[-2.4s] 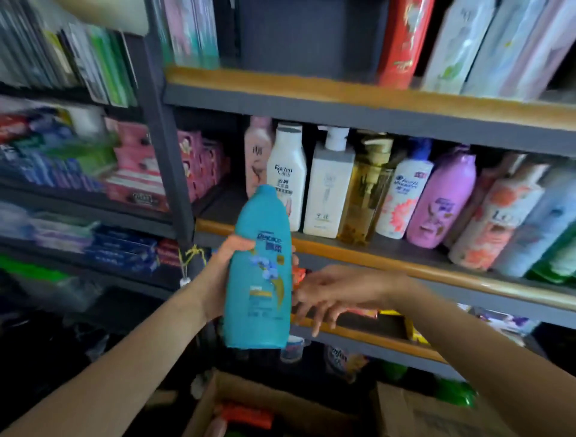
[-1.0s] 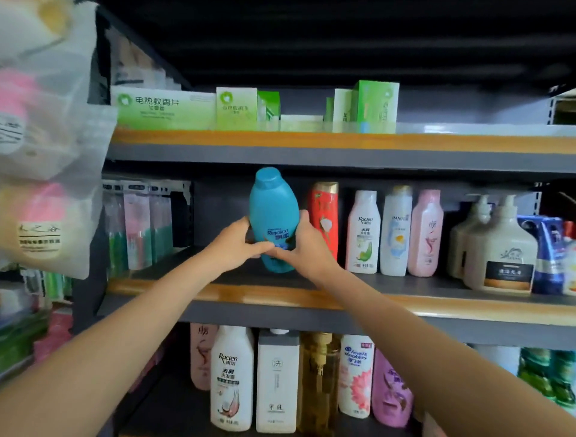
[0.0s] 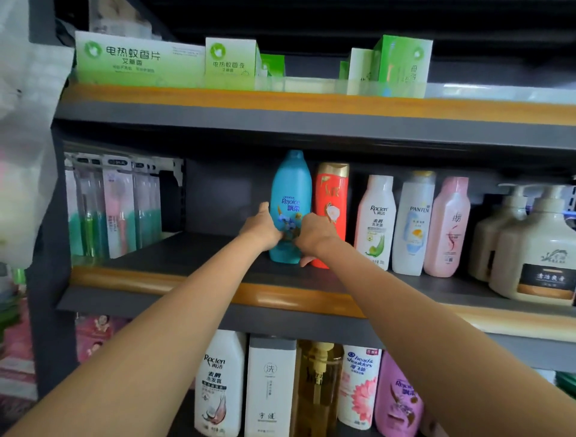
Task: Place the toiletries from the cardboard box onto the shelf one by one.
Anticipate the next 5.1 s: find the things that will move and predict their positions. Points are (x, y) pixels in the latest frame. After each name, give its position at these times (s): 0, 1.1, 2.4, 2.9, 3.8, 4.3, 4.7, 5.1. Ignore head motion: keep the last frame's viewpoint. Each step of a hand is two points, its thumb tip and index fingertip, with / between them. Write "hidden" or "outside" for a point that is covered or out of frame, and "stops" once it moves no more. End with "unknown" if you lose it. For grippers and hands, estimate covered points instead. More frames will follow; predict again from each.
teal Rejoice shampoo bottle: (291, 207) hidden hidden (295, 225) stops
red shampoo bottle with gold cap: hidden outside outside (469, 268) (338, 219) (331, 221) stops
left hand: (284, 231)/(273, 207) outside outside (516, 344)/(491, 294) (336, 246)/(325, 217) (292, 239)/(299, 217) outside outside
right hand: (303, 245)/(307, 240) outside outside (416, 351)/(436, 293) (316, 238)/(350, 220) (333, 222)/(348, 209) outside outside

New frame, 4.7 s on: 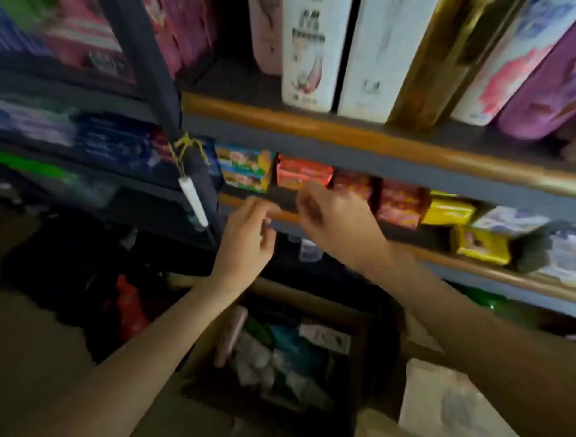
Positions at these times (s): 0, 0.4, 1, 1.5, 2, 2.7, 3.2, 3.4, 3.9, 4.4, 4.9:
white Lafang bottle with gold swirl: (255, 351) (255, 351) (245, 346) (251, 324) (232, 325) (272, 262) outside hidden hidden hidden outside
green Rejoice shampoo bottle: (259, 332) (259, 332) (259, 332) (256, 332) (254, 332) (309, 281) hidden hidden hidden outside outside
left hand: (270, 224)/(280, 213) (233, 332)/(236, 313) (228, 346)/(231, 318) (255, 316)/(256, 311) (243, 322)/(235, 309) (282, 270)/(291, 239) unknown
right hand: (302, 206)/(304, 205) (283, 354)/(289, 352) (239, 359)/(247, 358) (260, 333)/(252, 343) (252, 350)/(264, 330) (309, 279)/(310, 265) unknown

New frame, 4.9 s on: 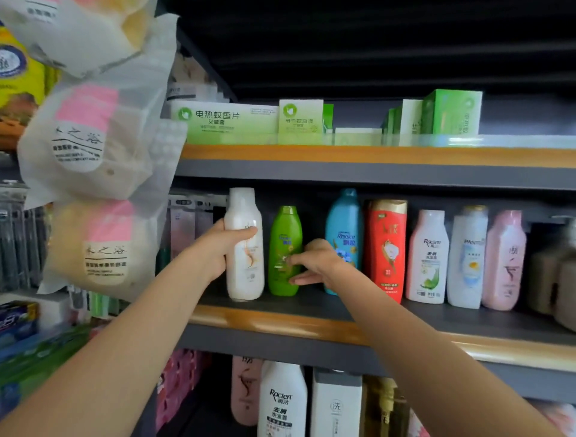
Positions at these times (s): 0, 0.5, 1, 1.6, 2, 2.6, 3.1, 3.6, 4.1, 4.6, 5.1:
white Lafang bottle with gold swirl: (244, 244) (353, 245) (522, 267) (522, 265) stops
left hand: (257, 230)/(253, 222) (372, 242)/(365, 214) (467, 273)/(458, 249) (529, 303)/(524, 302) (510, 277)/(507, 256) outside outside outside outside outside outside
right hand: (283, 262)/(296, 253) (330, 260)/(356, 231) (490, 267)/(537, 260) (498, 276)/(536, 268) (523, 262)/(545, 246) outside outside outside outside outside outside

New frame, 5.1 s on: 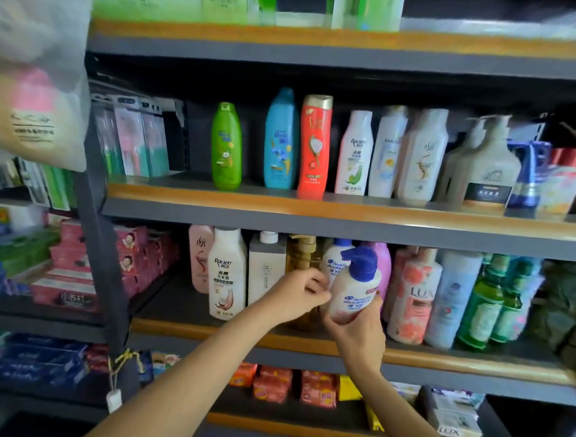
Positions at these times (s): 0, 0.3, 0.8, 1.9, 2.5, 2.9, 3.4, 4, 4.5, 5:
Head & Shoulders bottle with blue pump: (354, 288) (340, 286) (339, 288) (345, 277) stops
white Rocien bottle with coconut picture: outside outside outside outside outside outside outside outside outside (156, 384)
white and gold Pantene bottle: outside outside outside outside outside outside outside outside outside (254, 331)
left hand: (330, 294)/(332, 282) (298, 295)/(302, 289) (296, 306)/(302, 302) outside outside outside outside outside outside (191, 369)/(195, 341)
right hand: (321, 313)/(358, 301) (319, 308)/(353, 294) (319, 307)/(349, 296) outside outside outside outside outside outside (297, 336)/(291, 313)

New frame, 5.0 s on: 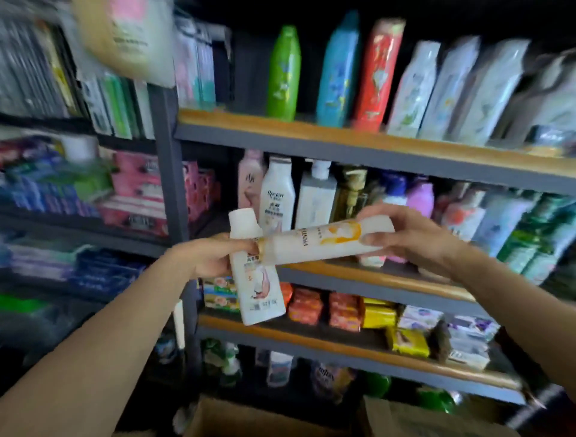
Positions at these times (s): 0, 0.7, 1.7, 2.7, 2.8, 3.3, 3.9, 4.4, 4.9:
white Rocien bottle with coconut picture: (256, 268) (350, 133) (573, 36) outside outside outside outside (548, 71) (523, 84)
white and gold Pantene bottle: (326, 241) (371, 199) outside (510, 87) (494, 78) (455, 75) (467, 72) (446, 83) (459, 90)
left hand: (273, 266)/(268, 249) (339, 140)/(335, 141) (515, 71)/(503, 53) (451, 94)/(466, 89) (449, 83)/(470, 74) (458, 97)/(457, 64) (470, 85)/(468, 76) (452, 103)/(445, 83) (452, 134)/(444, 109)
right hand: (362, 247)/(359, 227) (342, 195)/(341, 191) outside (487, 90)/(483, 74) (471, 81)/(470, 62) (436, 65)/(436, 63) (507, 78)/(497, 76) (491, 86)/(541, 64) (467, 111)/(543, 71)

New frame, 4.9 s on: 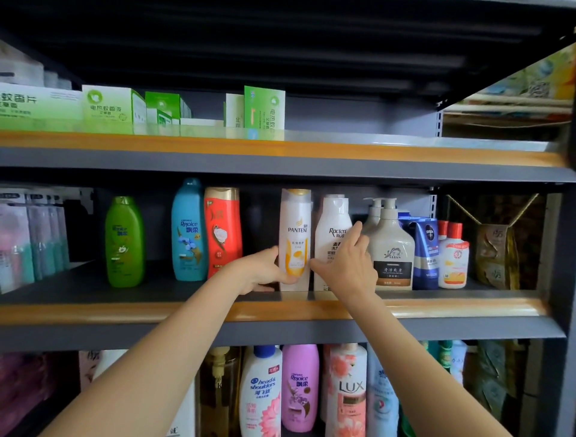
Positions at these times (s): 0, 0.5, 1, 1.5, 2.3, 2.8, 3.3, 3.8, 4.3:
white Rocien bottle with coconut picture: (333, 241) (345, 244) stops
white and gold Pantene bottle: (295, 240) (309, 242) stops
white Rocien bottle with green picture: (267, 221) (267, 221) (267, 221) (262, 232) (255, 248) (258, 240) (202, 252) stops
left hand: (300, 282)/(296, 252) (313, 279)/(308, 256) (250, 256)/(260, 252) (206, 256)/(216, 257) (210, 256)/(220, 255) (206, 260)/(215, 258) (189, 274)/(201, 270) outside outside
right hand: (309, 257)/(360, 218) (325, 255)/(371, 219) (322, 258)/(349, 232) (256, 267)/(260, 261) (238, 261)/(269, 251) (236, 264)/(275, 249) (193, 253)/(204, 256) outside outside

